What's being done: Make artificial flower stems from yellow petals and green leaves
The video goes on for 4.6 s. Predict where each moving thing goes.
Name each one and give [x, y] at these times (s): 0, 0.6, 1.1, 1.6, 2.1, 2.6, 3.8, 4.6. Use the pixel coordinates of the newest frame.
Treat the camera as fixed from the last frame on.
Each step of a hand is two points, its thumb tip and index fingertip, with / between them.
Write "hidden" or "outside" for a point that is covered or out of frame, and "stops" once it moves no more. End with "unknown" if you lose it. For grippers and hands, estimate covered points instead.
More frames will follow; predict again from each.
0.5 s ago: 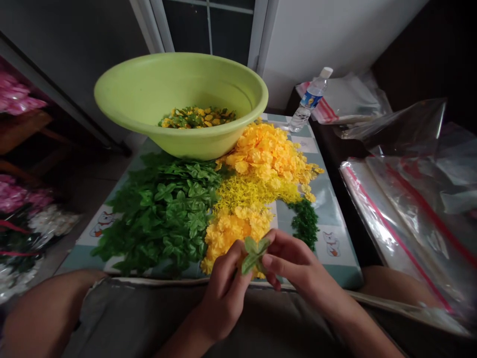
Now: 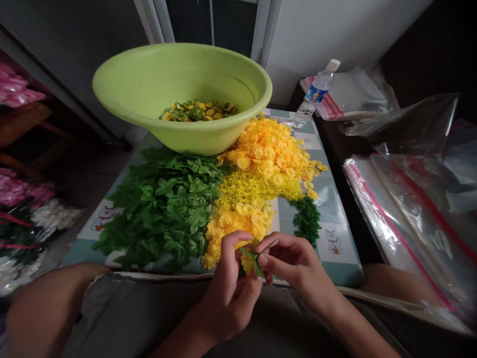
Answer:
artificial flower stem with yellow petals and green leaf: [250, 259] [238, 242] [243, 244] [258, 256] [259, 254] [254, 257] [240, 247] [260, 250]
small green plastic calyx: hidden hidden hidden [274, 225] [273, 232] [257, 250] hidden hidden
left hand: [257, 268]/[250, 242] [242, 237]/[245, 244] [246, 239]/[247, 248] [257, 248]/[262, 260] [258, 250]/[265, 265] [254, 250]/[258, 249] [241, 246]/[239, 246] [258, 242]/[265, 253]
right hand: [257, 263]/[258, 257] [267, 246]/[265, 232] [301, 232]/[298, 233] [273, 226]/[276, 229] [273, 234]/[278, 235] [260, 252]/[261, 249] [277, 224]/[272, 225] [281, 216]/[281, 220]

